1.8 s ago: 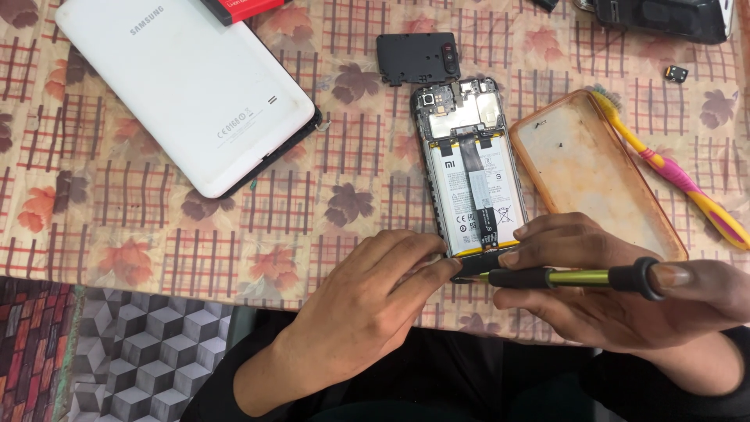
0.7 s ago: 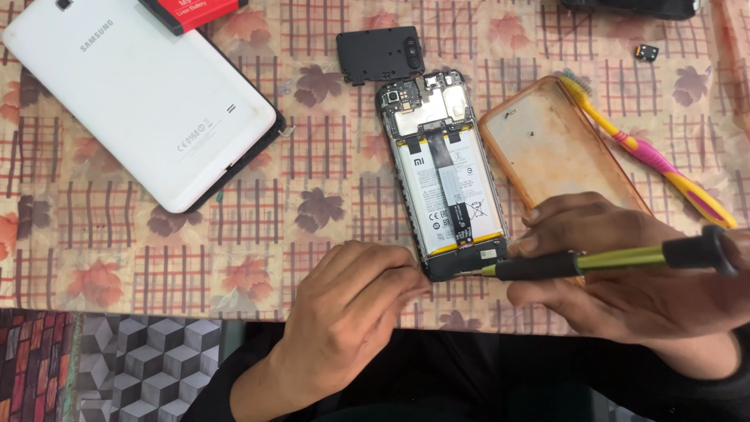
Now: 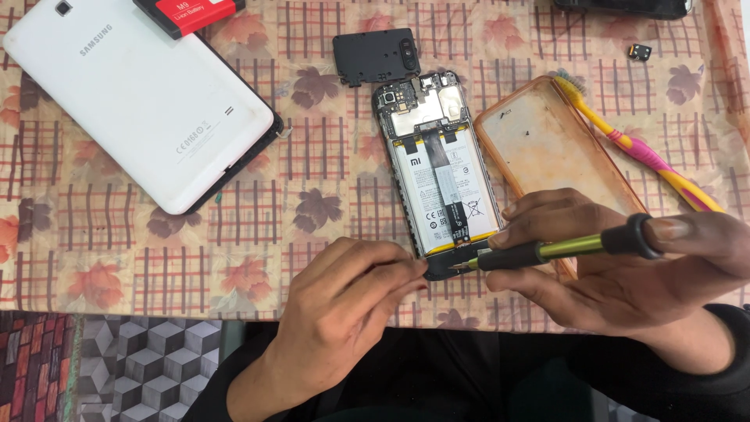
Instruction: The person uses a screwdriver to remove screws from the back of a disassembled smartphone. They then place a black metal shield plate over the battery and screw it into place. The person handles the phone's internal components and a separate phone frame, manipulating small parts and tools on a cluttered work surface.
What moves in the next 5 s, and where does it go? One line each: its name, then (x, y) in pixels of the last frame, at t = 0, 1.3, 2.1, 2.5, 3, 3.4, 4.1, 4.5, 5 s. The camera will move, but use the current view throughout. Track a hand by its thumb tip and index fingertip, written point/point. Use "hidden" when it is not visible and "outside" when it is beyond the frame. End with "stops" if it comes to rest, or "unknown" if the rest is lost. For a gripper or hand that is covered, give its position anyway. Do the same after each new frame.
green and black screwdriver: (553, 250) (498, 334) (496, 334) (493, 334) (507, 334) (515, 333) (502, 332) (500, 350) hidden
left hand: (413, 285)/(413, 272) (430, 303)/(436, 285) (431, 304)/(435, 286) (431, 303)/(435, 285) (434, 302)/(432, 279) (434, 303)/(435, 280) (439, 304)/(433, 280) (458, 317)/(444, 302) (477, 382)/(454, 400)
right hand: (520, 293)/(502, 260) (494, 339)/(527, 346) (485, 345)/(513, 341) (486, 340)/(515, 340) (493, 350)/(532, 339) (496, 355)/(557, 368) (490, 348)/(518, 345) (519, 376)/(526, 367) (461, 376)/(490, 380)

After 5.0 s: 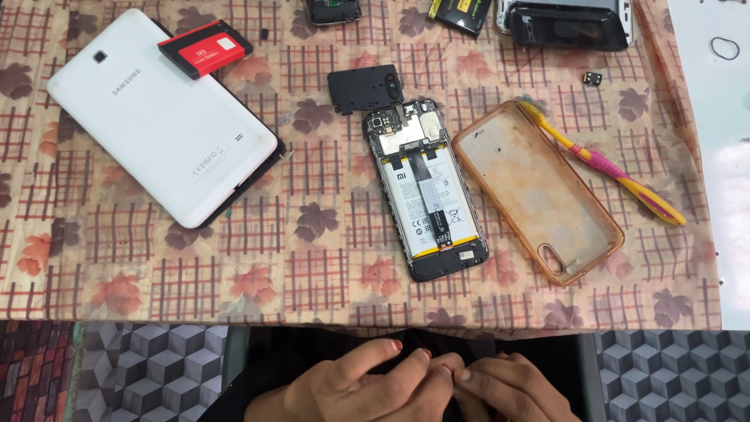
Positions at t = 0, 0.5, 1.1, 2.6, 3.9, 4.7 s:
green and black screwdriver: hidden hidden (616, 287) (552, 347) (505, 255) (481, 261)
opened Mi smartphone: (425, 189) (425, 189) (424, 188) (362, 218) (357, 207) (356, 203)
black shield plate: (364, 88) (364, 88) (364, 88) (364, 88) (430, 230) (414, 234)
left hand: (456, 368)/(436, 385) (429, 389)/(429, 388) (473, 366)/(457, 271) (371, 282)/(336, 212) (363, 262)/(371, 225) (369, 262)/(382, 233)
right hand: (446, 374)/(471, 373) (450, 392)/(460, 391) (627, 248)/(653, 245) (525, 283)/(546, 263) (475, 216)/(451, 204) (472, 253)/(428, 215)

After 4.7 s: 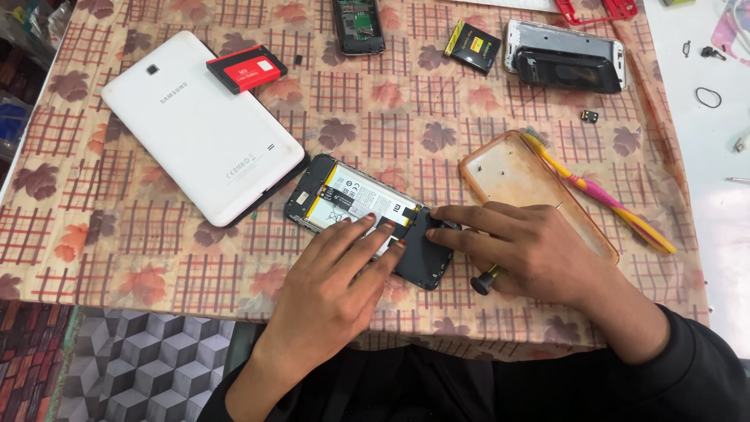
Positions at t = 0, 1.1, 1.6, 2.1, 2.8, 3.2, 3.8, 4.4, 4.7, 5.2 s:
green and black screwdriver: (487, 279) (483, 258) (480, 259) (475, 254) (471, 244) (611, 129) (565, 124) (563, 134) (563, 136) (569, 131)
opened Mi smartphone: (370, 222) (371, 222) (371, 221) (372, 221) (370, 221) (374, 222) (372, 221) (374, 225) (372, 241) (372, 240)
black shield plate: (427, 250) (428, 247) (429, 246) (430, 248) (429, 246) (436, 248) (434, 244) (436, 249) (434, 270) (435, 270)
left hand: (382, 275)/(397, 248) (397, 274)/(407, 250) (400, 282)/(406, 259) (401, 281)/(414, 237) (430, 311)/(421, 265) (443, 325)/(430, 265) (421, 296)/(441, 242) (422, 289)/(439, 255) (434, 296)/(419, 298) (434, 298)/(423, 297)
right hand: (478, 272)/(439, 234) (468, 245)/(443, 224) (477, 246)/(445, 228) (485, 255)/(447, 227) (485, 248)/(451, 224) (574, 140)/(610, 63) (549, 139)/(614, 80) (543, 147)/(615, 101) (544, 145)/(619, 101) (550, 141)/(629, 103)

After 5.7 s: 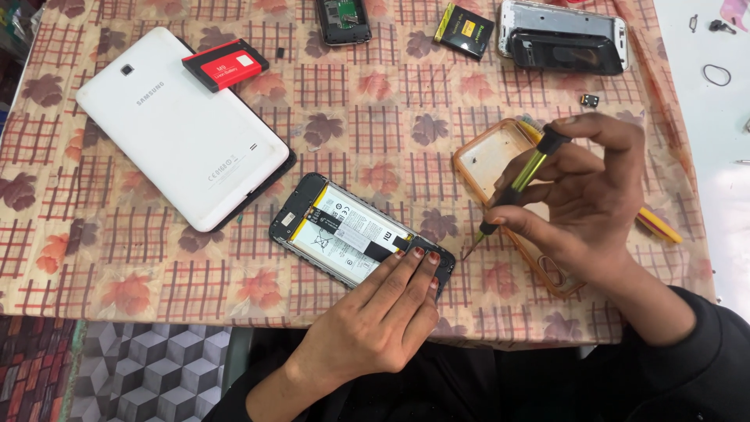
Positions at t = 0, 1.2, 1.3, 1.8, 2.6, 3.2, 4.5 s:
green and black screwdriver: (518, 185) (506, 236) (497, 245) (507, 239) (560, 128) (552, 127) (519, 194)
opened Mi smartphone: (361, 238) (362, 238) (363, 237) (364, 238) (364, 239) (361, 249) (368, 255)
black shield plate: (427, 266) (428, 267) (428, 268) (428, 269) (430, 271) (425, 281) (430, 286)
left hand: (428, 299)/(415, 296) (429, 298)/(419, 295) (429, 299)/(420, 294) (429, 301)/(419, 296) (449, 356)/(422, 291) (414, 346)/(420, 303) (419, 339)/(426, 300)
right hand: (499, 201)/(567, 126) (484, 263)/(555, 205) (496, 269)/(526, 226) (483, 268)/(545, 211) (536, 148)/(618, 97) (531, 149)/(615, 102) (497, 215)/(584, 145)

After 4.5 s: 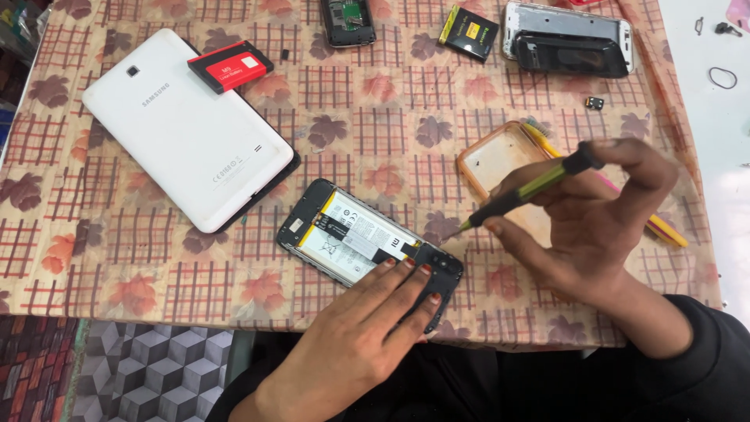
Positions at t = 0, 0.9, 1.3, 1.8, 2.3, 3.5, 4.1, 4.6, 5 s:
green and black screwdriver: (520, 193) (503, 203) (502, 201) (494, 227) (474, 224) (545, 132) (542, 136) (497, 226) (485, 229)
black shield plate: (431, 285) (436, 287) (435, 287) (436, 287) (444, 282) (431, 236) stops
left hand: (420, 337)/(427, 298) (437, 342)/(436, 305) (437, 340)/(437, 306) (435, 341)/(438, 303) (433, 323)/(443, 297) (398, 309)/(415, 296) (412, 287)/(412, 258) stops
right hand: (498, 215)/(585, 146) (480, 224)/(558, 163) (482, 226)/(557, 166) (481, 246)/(534, 207) (458, 247)/(511, 211) (525, 158)/(597, 105) (522, 153)/(602, 113) (475, 247)/(560, 167) (460, 254)/(537, 178)

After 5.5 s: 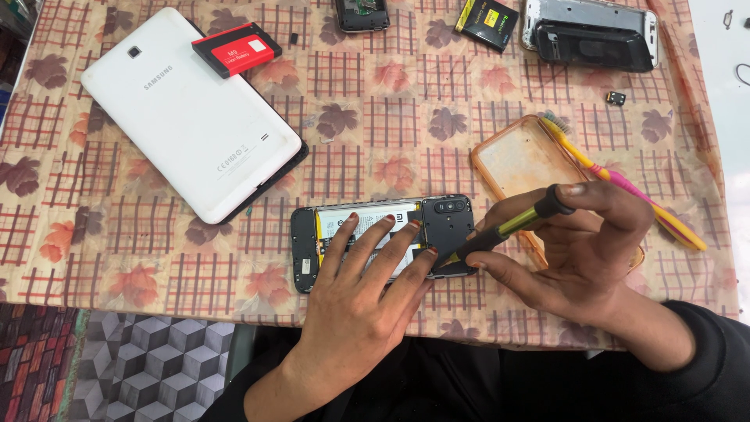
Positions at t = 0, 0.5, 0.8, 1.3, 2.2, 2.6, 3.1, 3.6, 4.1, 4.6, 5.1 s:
green and black screwdriver: (506, 230) (492, 272) (496, 273) (493, 211) (595, 105) (588, 108) (538, 217) (533, 214) (533, 215) (529, 218) (520, 276)
left hand: (424, 287)/(426, 256) (427, 287)/(424, 259) (424, 288)/(423, 256) (425, 288)/(424, 258) (426, 293)/(426, 279) (445, 310)/(439, 266) (440, 307)/(435, 271) stops
right hand: (476, 251)/(566, 186) (475, 298)/(515, 260) (480, 297)/(524, 257) (490, 227)/(563, 160) (576, 116)/(662, 82) (573, 120)/(659, 83) (534, 231)/(609, 154) (526, 240)/(596, 170) (527, 244)/(598, 172) (523, 241)/(584, 178) (530, 289)/(557, 263)

